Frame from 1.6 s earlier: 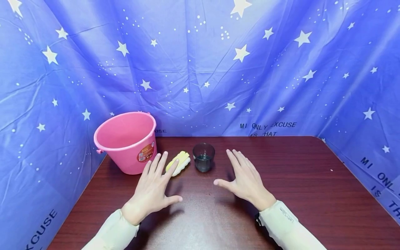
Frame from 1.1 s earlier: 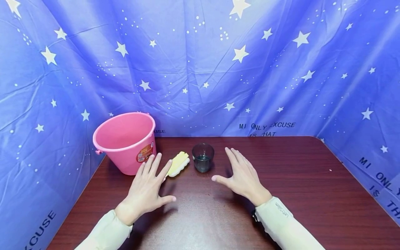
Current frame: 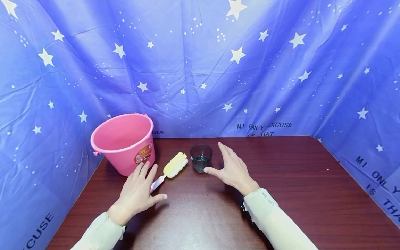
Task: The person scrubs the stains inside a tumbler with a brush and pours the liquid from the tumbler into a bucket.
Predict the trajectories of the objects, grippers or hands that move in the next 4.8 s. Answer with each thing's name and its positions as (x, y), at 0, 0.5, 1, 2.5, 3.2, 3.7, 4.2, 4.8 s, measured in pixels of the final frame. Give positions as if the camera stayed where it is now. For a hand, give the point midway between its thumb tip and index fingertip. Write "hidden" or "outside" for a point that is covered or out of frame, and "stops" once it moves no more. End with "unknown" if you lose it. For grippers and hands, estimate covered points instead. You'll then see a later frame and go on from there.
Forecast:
left hand: (166, 181) (161, 186) (157, 190) (154, 196) (155, 195) (154, 195) (153, 193) (151, 189)
right hand: (218, 155) (214, 155) (213, 155) (207, 157) stops

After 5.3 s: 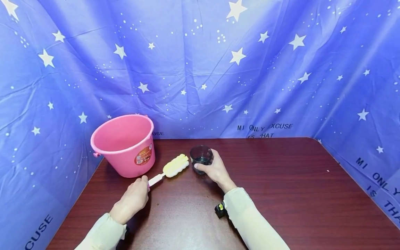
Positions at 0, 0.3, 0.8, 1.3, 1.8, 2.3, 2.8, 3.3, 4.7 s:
yellow and white sponge brush with pink handle: (151, 182) (151, 181) (150, 181) (149, 180) (149, 178) (148, 176) (148, 173) (149, 171) (157, 164)
left hand: (151, 188) (151, 188) (149, 187) (149, 186) (148, 184) (147, 182) (146, 180) (147, 177) (154, 169)

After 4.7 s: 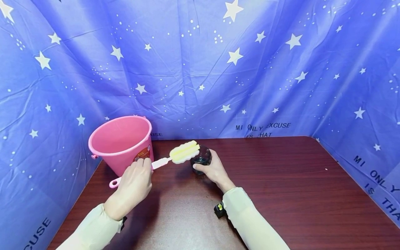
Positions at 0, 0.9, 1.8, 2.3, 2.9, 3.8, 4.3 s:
yellow and white sponge brush with pink handle: (155, 165) (158, 157) (164, 147) (168, 143) (172, 139) (183, 137) (186, 138)
left hand: (153, 170) (153, 162) (163, 148) (167, 142) (173, 139) (187, 139) (192, 139)

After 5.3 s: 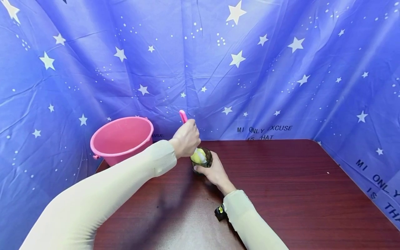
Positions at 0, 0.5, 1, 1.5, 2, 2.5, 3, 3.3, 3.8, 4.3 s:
yellow and white sponge brush with pink handle: (193, 138) (194, 138) (195, 139) (199, 138) (201, 137) (199, 137) (196, 137) (196, 138) (199, 138) (203, 137)
left hand: (197, 142) (198, 144) (200, 142) (203, 139) (205, 138) (203, 139) (200, 142) (200, 143) (204, 143) (208, 142)

